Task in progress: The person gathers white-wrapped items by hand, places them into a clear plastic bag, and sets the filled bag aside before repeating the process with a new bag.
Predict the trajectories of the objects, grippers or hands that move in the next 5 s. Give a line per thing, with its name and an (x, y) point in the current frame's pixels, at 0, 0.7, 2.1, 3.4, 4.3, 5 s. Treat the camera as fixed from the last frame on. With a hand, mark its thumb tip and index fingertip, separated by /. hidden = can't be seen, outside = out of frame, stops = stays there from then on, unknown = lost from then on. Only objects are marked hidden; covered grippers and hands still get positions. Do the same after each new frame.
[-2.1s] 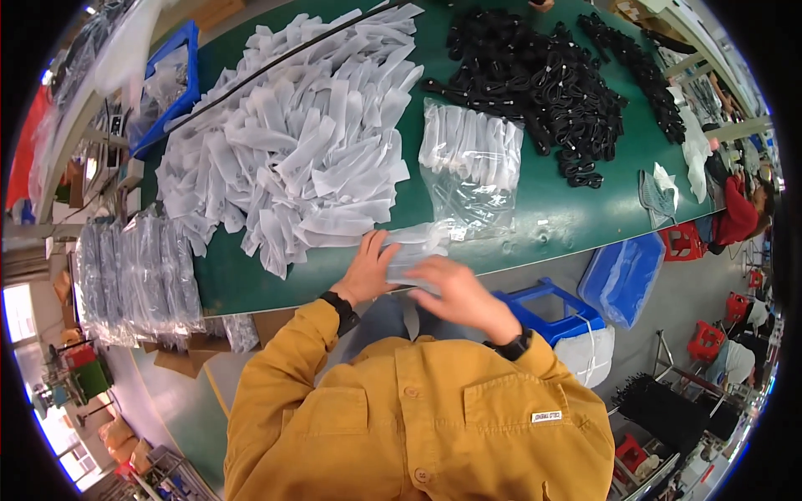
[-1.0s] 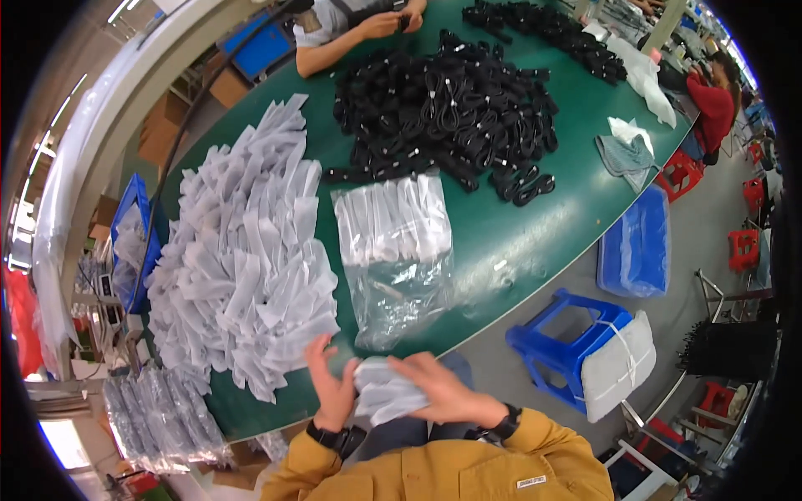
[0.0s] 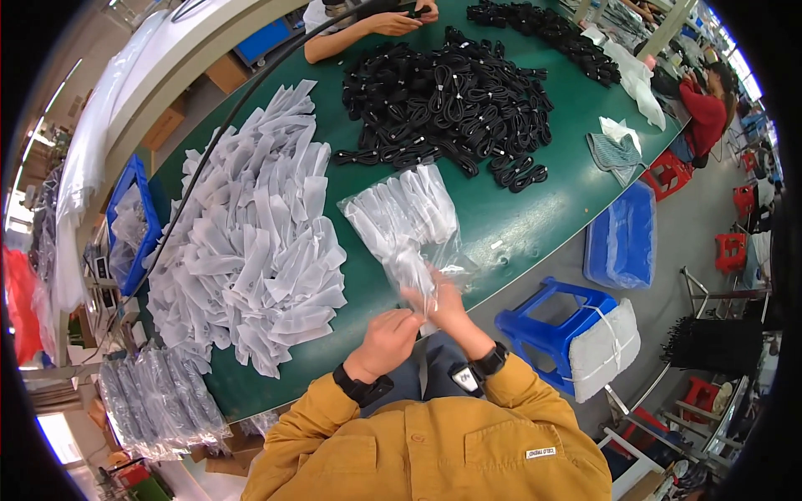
bundle of white-wrapped items: (412, 273) (405, 218) (399, 235) hidden hidden hidden
bundle of white-wrapped items: hidden hidden hidden hidden (324, 315) (355, 333)
left hand: (418, 325)/(418, 321) (432, 338)/(429, 334) (451, 331)/(444, 330) (346, 353)/(343, 354) (334, 334)/(313, 320) (358, 354)/(346, 336)
right hand: (403, 295)/(428, 262) (405, 224)/(430, 183) (398, 232)/(412, 231) (395, 284)/(392, 277) (320, 310)/(323, 296) (362, 325)/(362, 318)

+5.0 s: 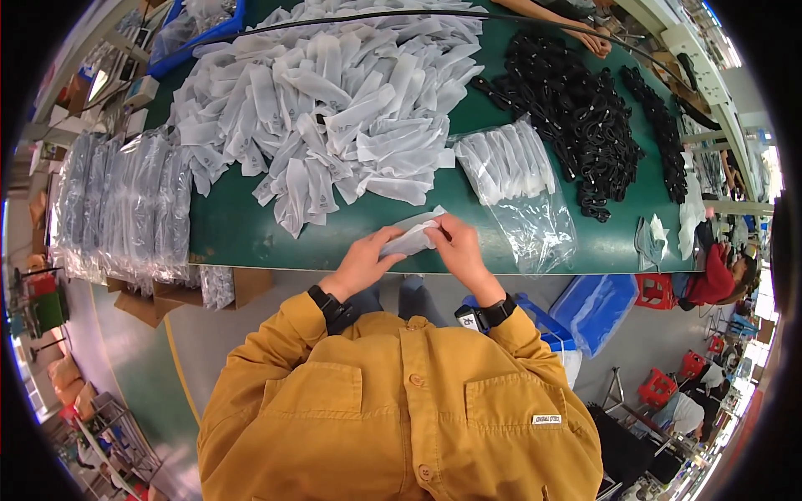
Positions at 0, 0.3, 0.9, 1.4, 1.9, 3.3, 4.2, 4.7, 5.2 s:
bundle of white-wrapped items: (412, 234) (431, 262) (416, 243) (402, 259) (403, 258) (404, 236) (406, 240) (411, 254) (412, 257)
white-wrapped item: (397, 189) (397, 189) (397, 189) (378, 207) hidden hidden hidden hidden hidden
white-wrapped item: hidden hidden hidden hidden hidden hidden (404, 183) (384, 193) (399, 193)
left hand: (403, 256)/(402, 232) (413, 277)/(413, 261) (396, 260)/(399, 248) (387, 271)/(396, 259) (382, 275)/(391, 248) (390, 256)/(396, 219) (388, 260)/(399, 228) (393, 273)/(399, 230) (393, 280)/(397, 238)
right hand: (426, 231)/(428, 224) (469, 215)/(471, 209) (435, 243)/(433, 235) (396, 234)/(388, 220) (399, 213)/(390, 202) (420, 224)/(419, 215) (425, 226)/(423, 220) (402, 209)/(394, 197) (426, 198)/(425, 186)

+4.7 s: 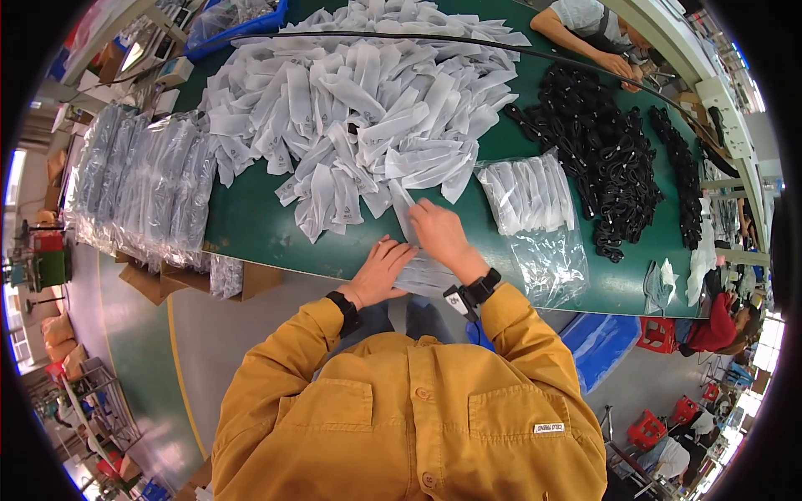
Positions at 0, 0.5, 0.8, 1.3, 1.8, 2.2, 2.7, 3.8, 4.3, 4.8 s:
clear plastic bag of white-wrapped items: (535, 223) (535, 223) (535, 223) (535, 223) (535, 223) (535, 223) (526, 216) (516, 206) stops
bundle of white-wrapped items: (424, 274) (425, 277) (426, 257) (422, 251) (416, 247) (447, 260) (551, 325) (567, 312) (559, 310) (546, 270)
white-wrapped item: (405, 210) (419, 213) (423, 234) hidden hidden hidden hidden hidden hidden hidden
left hand: (403, 290)/(415, 249) (402, 297)/(412, 256) (409, 274)/(416, 237) (414, 279)/(419, 228) (398, 233)/(407, 218) (435, 234)/(447, 228) (536, 302)/(542, 283) (533, 294)/(526, 283) (540, 272)/(542, 265) (546, 264)/(546, 257)
right hand: (421, 229)/(415, 216) (445, 220)/(446, 209) (450, 242)/(450, 233) (423, 282)/(425, 227) (418, 271)/(421, 224) (446, 281)/(457, 244) (542, 339)/(563, 328) (564, 326)/(563, 309) (556, 325)/(558, 306) (546, 269)/(541, 258)

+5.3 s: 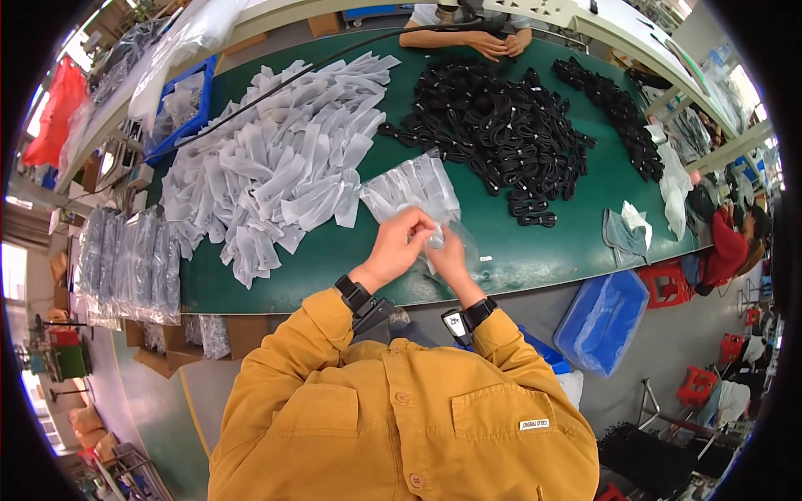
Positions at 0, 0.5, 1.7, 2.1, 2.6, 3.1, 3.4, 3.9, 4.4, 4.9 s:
clear plastic bag of white-wrapped items: (419, 208) (418, 210) (415, 219) (416, 220) (419, 229) (423, 229) (419, 221) (411, 216) stops
bundle of white-wrapped items: (432, 233) (421, 218) (396, 216) (401, 218) (412, 222) (415, 214) hidden hidden hidden hidden
left hand: (427, 234)/(427, 229) (436, 264)/(438, 259) (388, 196)/(382, 176) (393, 190)/(391, 170) (429, 174)/(427, 160) (438, 174)/(435, 164) (419, 176)/(417, 160) (310, 228)/(304, 212) (306, 255)/(298, 238) (335, 256)/(328, 240)
right hand: (423, 239)/(439, 220) (404, 233)/(417, 208) (376, 239)/(400, 198) (395, 234)/(422, 209) (437, 215)/(443, 213) (402, 230)/(419, 226) (424, 253)/(434, 248) (380, 245)/(375, 229) (324, 234)/(320, 227) (331, 234)/(336, 234)

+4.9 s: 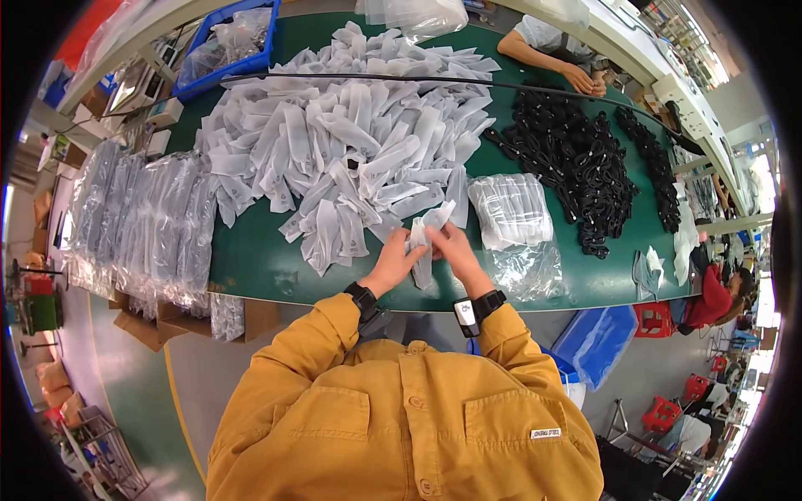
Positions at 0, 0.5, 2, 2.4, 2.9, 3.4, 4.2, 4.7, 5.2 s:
bundle of white-wrapped items: (426, 240) (419, 244) (441, 279) stops
white-wrapped item: (457, 197) (457, 197) (453, 195) (435, 260) (430, 264) hidden hidden hidden hidden
white-wrapped item: hidden (416, 201) (416, 201) (416, 201) (416, 201) (427, 211) (431, 224) (432, 264) hidden
white-wrapped item: hidden (398, 192) (398, 192) (398, 192) (398, 192) (398, 192) (398, 192) (398, 192) (421, 219)
left hand: (424, 251)/(413, 232) (391, 254)/(388, 254) (413, 295)/(427, 269) (412, 297)/(428, 273) (415, 294)/(429, 272) (420, 300)/(430, 264) (416, 301)/(427, 269) (415, 302)/(428, 274) (416, 300)/(428, 261)
right hand: (430, 228)/(427, 228) (456, 237)/(463, 227) (455, 219)/(457, 212) (461, 259)/(461, 256) (446, 268)/(444, 257) (412, 216)/(405, 207) (454, 233)/(458, 225) (422, 225)/(415, 213) (431, 212)/(433, 197)

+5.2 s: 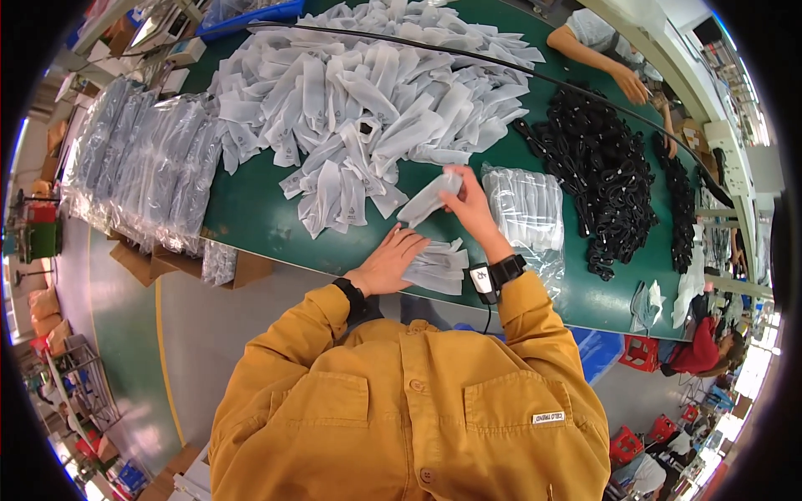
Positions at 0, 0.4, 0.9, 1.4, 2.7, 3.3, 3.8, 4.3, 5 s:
bundle of white-wrapped items: (434, 267) (433, 266) (433, 266) (427, 271) (419, 266) (429, 260) (430, 253) (437, 237) (437, 239)
white-wrapped item: (429, 199) (427, 222) (413, 217) (398, 220) hidden hidden hidden hidden hidden
left hand: (408, 281)/(428, 243) (408, 278)/(426, 243) (407, 280)/(425, 245) (399, 284)/(418, 249) (398, 285)/(406, 254) (409, 277)/(423, 244) (413, 276)/(422, 243) (415, 272)/(417, 241) (450, 225)/(461, 210)
right hand: (441, 194)/(446, 179) (452, 227)/(458, 221) (446, 218)/(450, 215) (425, 229)/(426, 208) (444, 255)/(440, 240) (458, 247)/(449, 239) (457, 253)/(453, 240) (422, 275)/(446, 252) (416, 265)/(454, 233)

